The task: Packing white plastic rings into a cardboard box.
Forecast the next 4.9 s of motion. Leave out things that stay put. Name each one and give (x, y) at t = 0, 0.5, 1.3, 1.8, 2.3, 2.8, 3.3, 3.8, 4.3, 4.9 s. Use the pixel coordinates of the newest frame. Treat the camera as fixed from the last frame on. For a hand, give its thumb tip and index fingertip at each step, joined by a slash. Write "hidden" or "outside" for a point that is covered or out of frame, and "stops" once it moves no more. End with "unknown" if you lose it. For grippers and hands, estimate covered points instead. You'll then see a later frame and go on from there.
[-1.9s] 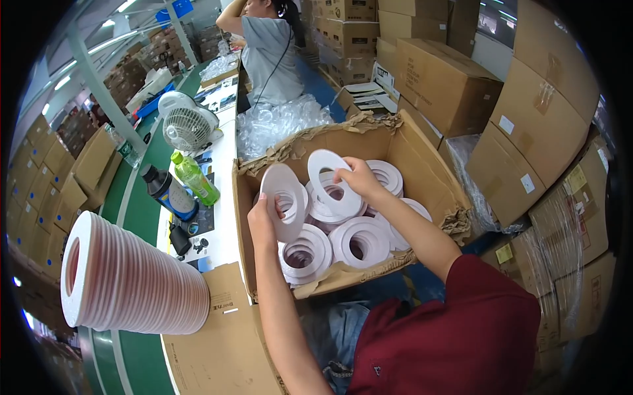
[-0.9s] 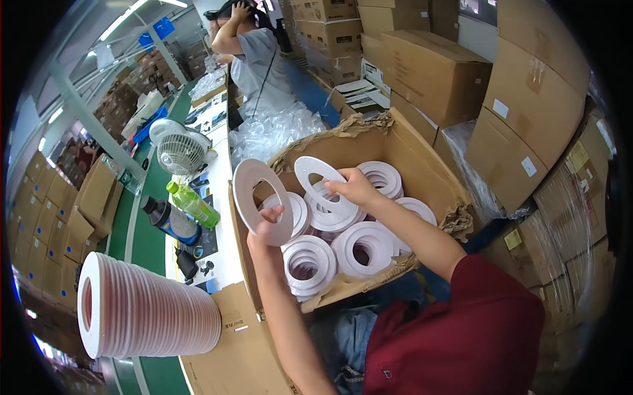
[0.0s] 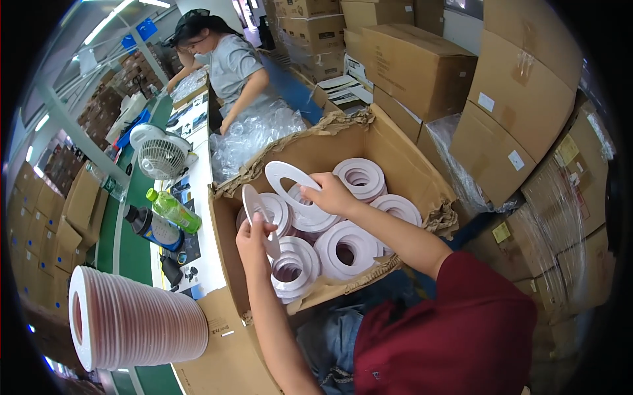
white plastic ring: (260, 221) (259, 218) (272, 225) (275, 224) (277, 225) (278, 228) (278, 230) (256, 191) (256, 191) (249, 214)
white plastic ring: (298, 191) (306, 196) (282, 194) (291, 193) (290, 194) (294, 195) (296, 195) (310, 214) (312, 215) (285, 204)
left hand: (256, 217)/(263, 216) (263, 217)/(265, 220) (271, 214)/(272, 220) (273, 215)/(274, 221) (276, 216)/(277, 222) (276, 215)/(277, 222) (276, 221)/(277, 229) (277, 217)/(272, 214) (275, 217)/(271, 212) (240, 211)/(251, 214)
right hand: (305, 189)/(303, 190) (308, 191)/(307, 193) (304, 186)/(296, 182) (320, 176)/(311, 170) (317, 183)/(308, 178) (325, 188)/(310, 185) (326, 193)/(313, 188) (314, 216)/(311, 210) (312, 216)/(308, 210) (299, 187)/(298, 177)

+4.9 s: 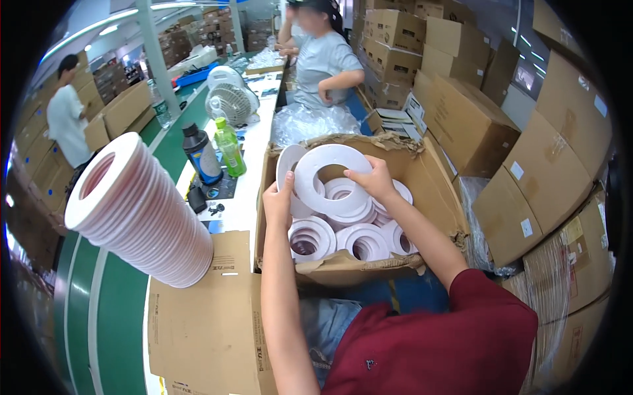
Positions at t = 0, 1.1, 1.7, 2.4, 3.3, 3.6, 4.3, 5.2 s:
white plastic ring: (295, 180) (114, 144) (103, 179) hidden hidden hidden hidden hidden
white plastic ring: (334, 180) (96, 142) (91, 177) (94, 167) stops
white plastic ring: hidden hidden hidden hidden (331, 195) (331, 196) (307, 197) (323, 201)
white plastic ring: hidden hidden hidden (298, 194) (336, 194) (336, 194) (347, 188) (366, 163)
left hand: (290, 173)/(295, 181) (287, 172)/(313, 179) (291, 184)/(308, 190) (289, 215)/(285, 216) (340, 195)/(337, 200) (344, 194)/(334, 192) (295, 182)/(304, 185) (319, 188)/(318, 201)
right hand: (348, 173)/(349, 166) (127, 132)/(131, 127) (107, 165)/(123, 152) (323, 214)/(300, 203) (345, 181)/(336, 188) (343, 182)/(336, 192) (356, 173)/(346, 179) (361, 168)/(360, 166)

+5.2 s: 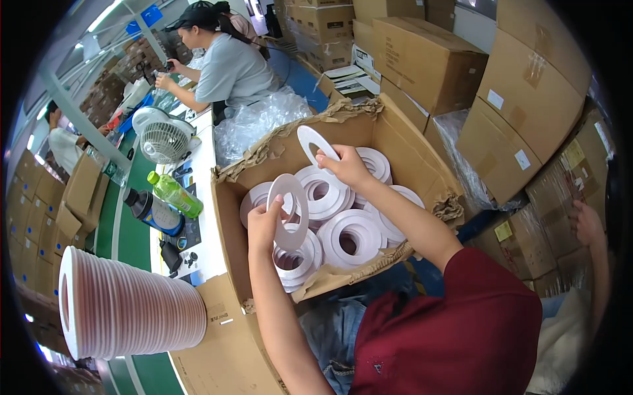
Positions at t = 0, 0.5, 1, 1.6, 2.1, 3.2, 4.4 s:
white plastic ring: (288, 211) (263, 198) (270, 200) (271, 198) (269, 194) (278, 202) (285, 214)
white plastic ring: (320, 150) (314, 145) (314, 135) (309, 145) (315, 125) (339, 115) (312, 173)
left hand: (279, 199)/(283, 212) (275, 198)/(273, 199) (266, 199)/(269, 202) (270, 198)/(270, 201) (268, 193)/(269, 196) (283, 202)/(286, 201) (286, 202)/(287, 215)
right hand: (317, 160)/(315, 155) (315, 164)/(314, 155) (322, 150)/(324, 150) (321, 160)/(319, 154) (320, 146)/(317, 144) (342, 135)/(348, 137) (335, 175)/(329, 169)

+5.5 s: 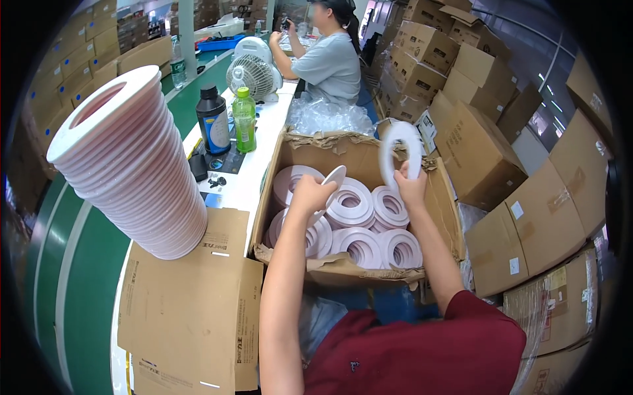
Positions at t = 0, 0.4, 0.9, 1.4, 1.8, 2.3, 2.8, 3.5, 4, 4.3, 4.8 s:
white plastic ring: (327, 192) (324, 184) (333, 163) (322, 161) (320, 173) (330, 178) (317, 183) (279, 21) (85, 106) (81, 116) hidden
white plastic ring: (401, 156) (370, 168) (354, 200) (353, 201) (357, 175) (332, 174) (319, 179) (283, 16) (92, 97) (89, 106) (85, 115)
left hand: (334, 185)/(329, 194) (326, 192)/(319, 196) (342, 190)/(336, 177) (329, 188)/(320, 185) (327, 171)/(322, 176) (307, 161)/(319, 167) (306, 162)/(313, 168) (294, 149)/(318, 156) (299, 153)/(319, 164) (300, 153)/(319, 164) (300, 162)/(308, 171)
right hand: (395, 172)/(398, 170) (370, 196)/(372, 191) (357, 203)/(356, 201) (356, 201)/(356, 201) (368, 166)/(359, 171) (363, 161)/(358, 156) (350, 209)/(346, 172) (305, 80)/(307, 50) (100, 132)/(136, 91) (92, 159)/(125, 106) (92, 148)/(90, 90)

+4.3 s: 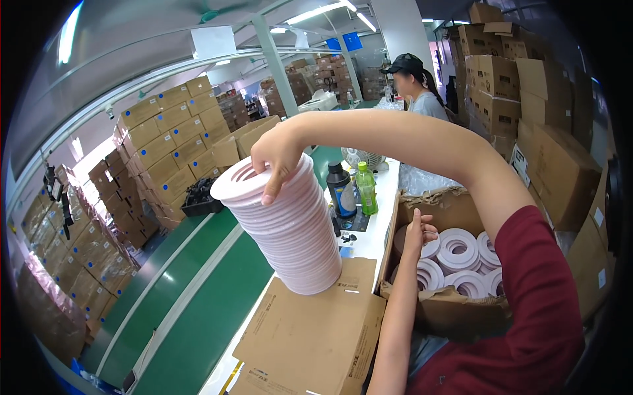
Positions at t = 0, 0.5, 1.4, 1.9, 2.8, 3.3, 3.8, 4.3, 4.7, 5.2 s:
white plastic ring: (418, 237) (418, 237) (417, 239) (452, 223) (456, 223) (451, 239) (448, 231) (463, 221) (469, 179) (479, 231)
left hand: (414, 209)/(430, 217) (415, 217)/(422, 225) (408, 254)/(404, 254) (411, 245)/(408, 249) (451, 257)/(445, 243) (430, 234)/(439, 242) (414, 228)/(430, 234) (412, 226)/(413, 235) (424, 245)/(420, 250) (425, 253)/(421, 255)
right hand: (268, 208)/(284, 176) (271, 201)/(253, 162) (431, 264)/(421, 252) (449, 216)/(446, 225) (452, 231)/(447, 238) (464, 223)/(458, 233) (463, 235)/(457, 227) (464, 236)/(465, 234) (473, 196)/(472, 190) (465, 222)/(473, 225)

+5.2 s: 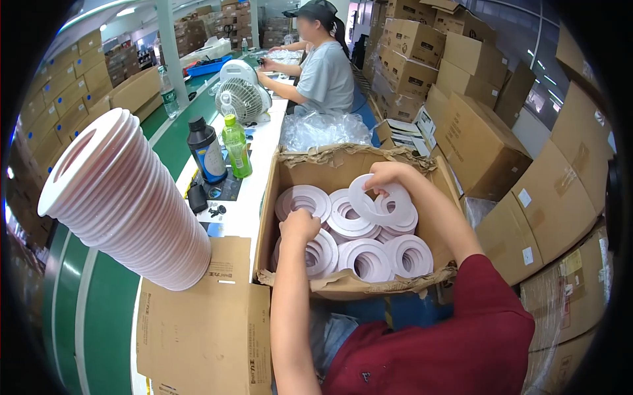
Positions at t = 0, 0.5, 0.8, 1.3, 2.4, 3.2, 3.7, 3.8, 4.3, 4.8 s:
white plastic ring: (381, 199) (358, 215) (369, 218) (362, 214) (359, 204) (363, 195) (359, 197) (358, 197) (362, 196) (402, 191)
left hand: (314, 221)/(309, 222) (315, 222)/(309, 223) (314, 222)/(308, 223) (314, 224)/(308, 224) (317, 223)/(309, 224) (326, 215)/(329, 209) (324, 218)/(325, 212) (321, 218)/(322, 214) (318, 220)/(319, 214) (322, 222)/(318, 225)
right hand: (363, 185)/(372, 188) (374, 217)/(370, 210) (381, 224)/(375, 218) (381, 222)/(374, 216) (368, 208)/(362, 202) (388, 208)/(388, 199) (382, 209)/(381, 199) (381, 209)/(379, 200) (383, 203)/(380, 195) (406, 208)/(405, 199)

